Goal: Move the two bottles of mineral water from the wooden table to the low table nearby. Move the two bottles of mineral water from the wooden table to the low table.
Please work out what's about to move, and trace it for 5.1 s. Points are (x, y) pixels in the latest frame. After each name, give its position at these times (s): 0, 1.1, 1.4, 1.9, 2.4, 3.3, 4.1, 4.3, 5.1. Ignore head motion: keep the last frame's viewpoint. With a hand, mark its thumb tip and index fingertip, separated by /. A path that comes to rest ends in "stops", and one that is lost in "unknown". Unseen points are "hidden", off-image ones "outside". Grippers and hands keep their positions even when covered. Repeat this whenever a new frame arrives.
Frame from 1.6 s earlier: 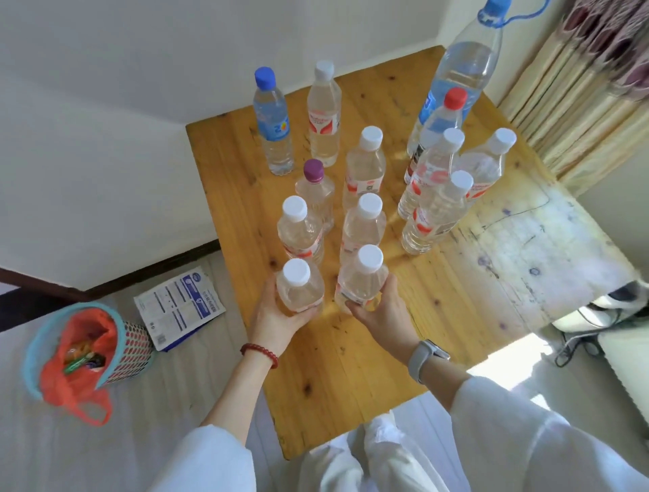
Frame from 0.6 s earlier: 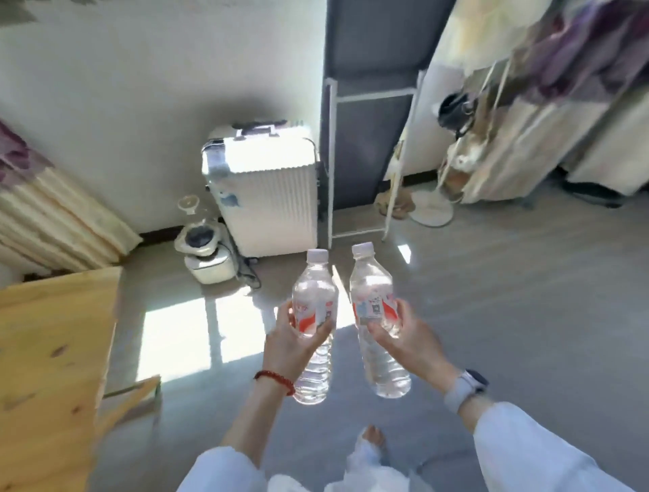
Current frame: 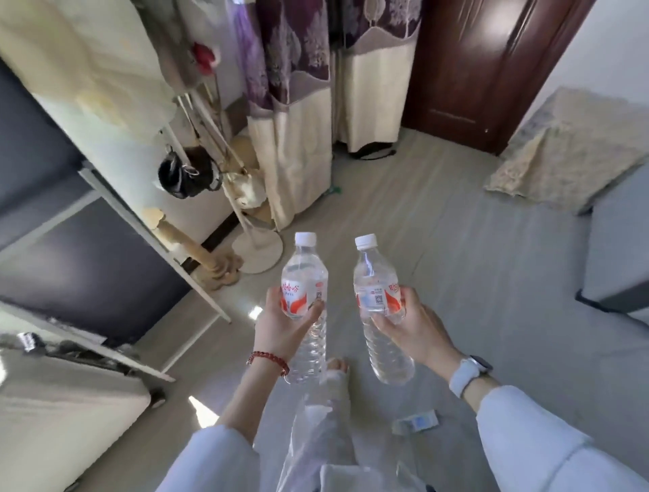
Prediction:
white-capped water bottle with red label: (304, 302) (575, 41) (581, 30) (598, 46) (598, 61) (603, 52) (609, 46) (609, 46) hidden
white-capped water bottle with red label: (380, 308) (603, 62) (612, 45) (625, 63) (617, 69) (611, 64) (623, 50) (623, 50) hidden
left hand: (324, 297)/(299, 286) (578, 55)/(560, 50) (586, 40)/(569, 38) (600, 59)/(587, 56) (597, 72)/(588, 64) (595, 64)/(597, 54) (596, 50)/(587, 47) (577, 41)/(567, 38) (485, 122)/(470, 128)
right hand: (370, 307)/(392, 288) (592, 64)/(611, 62) (603, 45)/(620, 44) (617, 66)/(630, 64) (607, 71)/(623, 69) (602, 67)/(615, 63) (620, 54)/(618, 56) (609, 37)/(602, 42) (477, 96)/(459, 99)

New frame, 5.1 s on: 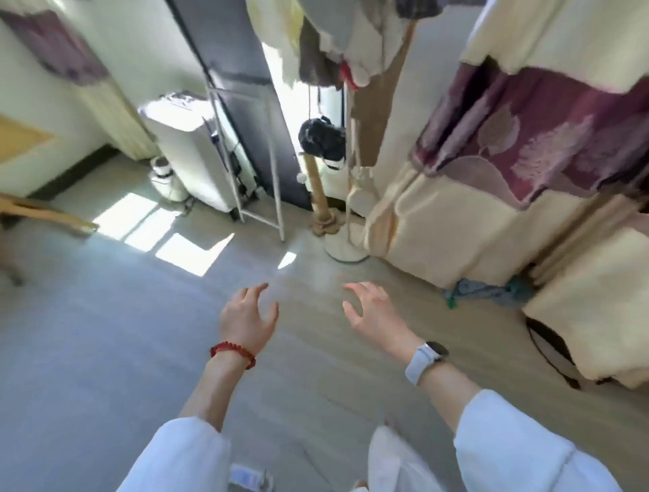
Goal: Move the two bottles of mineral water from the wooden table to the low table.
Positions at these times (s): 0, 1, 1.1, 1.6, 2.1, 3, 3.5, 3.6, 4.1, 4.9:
white-capped water bottle with red label: hidden outside outside outside outside outside outside outside (97, 174) (349, 314)
white-capped water bottle with red label: hidden outside outside outside outside outside outside outside (92, 201) (315, 368)
left hand: (278, 303)/(269, 286) outside outside outside outside outside outside outside (88, 178)/(112, 167) (340, 331)/(367, 312)
right hand: (348, 303)/(348, 285) outside outside outside outside outside outside outside/(8, 159) (86, 197)/(102, 209) (315, 357)/(325, 396)

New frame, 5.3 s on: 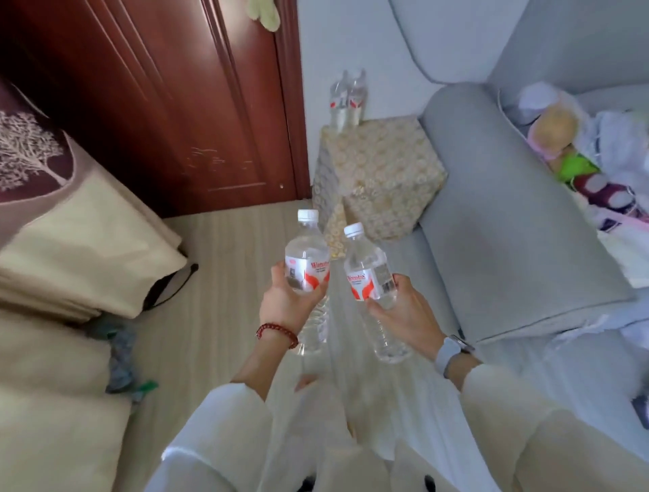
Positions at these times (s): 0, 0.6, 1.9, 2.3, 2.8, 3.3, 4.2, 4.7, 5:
white-capped water bottle with red label: (307, 278) (345, 92) (390, 73) (391, 69) (385, 59) (383, 59) (387, 34) hidden hidden
white-capped water bottle with red label: (373, 290) (388, 102) (412, 81) (409, 75) (398, 61) (393, 67) (401, 31) hidden hidden
left hand: (329, 276)/(293, 264) (355, 115)/(334, 114) (388, 102)/(378, 90) (382, 101)/(380, 89) (372, 88)/(371, 76) (373, 92)/(371, 74) (322, 75)/(310, 70) (167, 333)/(140, 350) outside
right hand: (362, 298)/(383, 282) (383, 120)/(398, 119) (402, 106)/(411, 93) (401, 97)/(404, 93) (388, 81)/(393, 77) (383, 89)/(392, 83) (346, 56)/(340, 62) (182, 255)/(172, 264) outside

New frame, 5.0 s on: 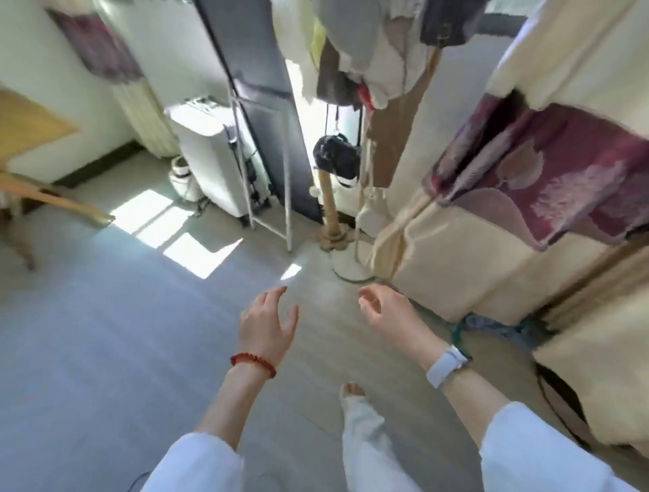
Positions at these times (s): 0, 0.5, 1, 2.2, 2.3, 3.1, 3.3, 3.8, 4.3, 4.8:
white-capped water bottle with red label: hidden outside outside outside outside outside outside outside (88, 144) (191, 198)
white-capped water bottle with red label: hidden outside outside outside outside outside outside outside (80, 155) (154, 216)
left hand: (294, 304)/(284, 289) (95, 231)/(88, 229) outside outside outside outside outside outside (75, 135)/(96, 129) (174, 195)/(194, 188)
right hand: (361, 301)/(357, 295) (145, 203)/(147, 209) outside outside outside outside outside outside/(6, 111) (77, 146)/(98, 155) (156, 207)/(165, 224)

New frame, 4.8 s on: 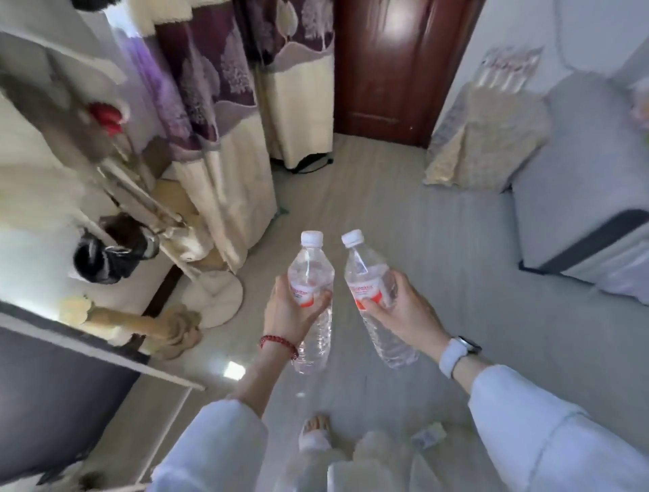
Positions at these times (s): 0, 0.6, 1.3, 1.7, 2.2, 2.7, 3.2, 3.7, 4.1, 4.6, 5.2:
white-capped water bottle with red label: (310, 298) (461, 139) (502, 55) (513, 49) (500, 64) (497, 60) (499, 59) (500, 57) (507, 47) hidden hidden
white-capped water bottle with red label: (376, 298) (512, 148) (538, 59) (538, 54) (518, 62) (514, 61) (512, 59) (513, 57) (519, 48) hidden hidden
left hand: (332, 291)/(303, 284) (474, 141)/(455, 133) (514, 53)/(500, 51) (522, 51)/(506, 48) (502, 70)/(496, 63) (500, 67)/(494, 59) (501, 66)/(496, 59) (502, 66)/(494, 56) (499, 45)/(492, 41) (439, 31)/(429, 31) (466, 180)/(459, 194)
right hand: (363, 299)/(381, 278) (500, 146)/(515, 145) (531, 54)/(544, 57) (530, 54)/(542, 56) (511, 64)/(520, 65) (508, 64)/(519, 60) (505, 62)/(515, 59) (506, 59)/(518, 54) (517, 48)/(515, 52) (458, 23)/(452, 29) (426, 145)/(416, 157)

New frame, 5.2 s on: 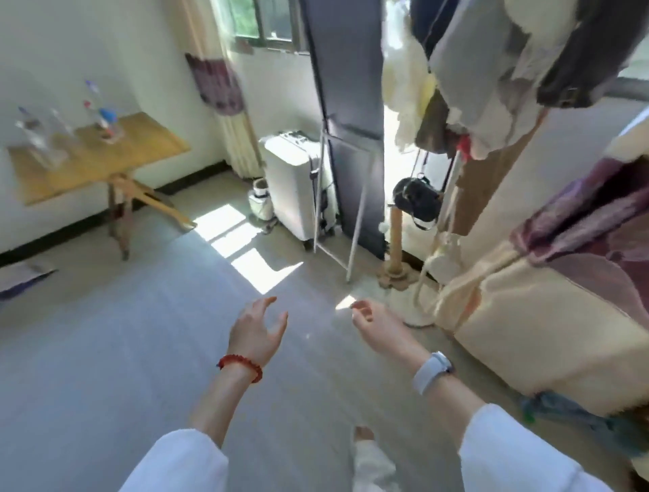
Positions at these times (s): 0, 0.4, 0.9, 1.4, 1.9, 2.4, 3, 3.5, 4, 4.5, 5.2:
white-capped water bottle with red label: (39, 145) (39, 145) (39, 145) (39, 145) (39, 145) (23, 146) (37, 142) (122, 133) (198, 168) (272, 207) outside
white-capped water bottle with red label: hidden (62, 139) (62, 139) (62, 139) (62, 139) (64, 138) (67, 135) (133, 133) (178, 157) (248, 219) outside
left hand: (284, 314)/(276, 300) (189, 187)/(185, 185) (77, 158)/(72, 158) (40, 130)/(36, 130) (27, 137)/(10, 137) (28, 138)/(13, 141) (32, 127)/(34, 138) (110, 114)/(123, 124) (181, 153)/(202, 159) (262, 199)/(274, 193) outside/(456, 486)
right hand: (352, 311)/(350, 309) (234, 189)/(234, 194) (124, 153)/(125, 159) (81, 126)/(82, 131) (59, 130)/(65, 130) (57, 140)/(65, 134) (56, 131)/(70, 133) (126, 128)/(140, 128) (168, 144)/(193, 160) (250, 210)/(257, 224) outside

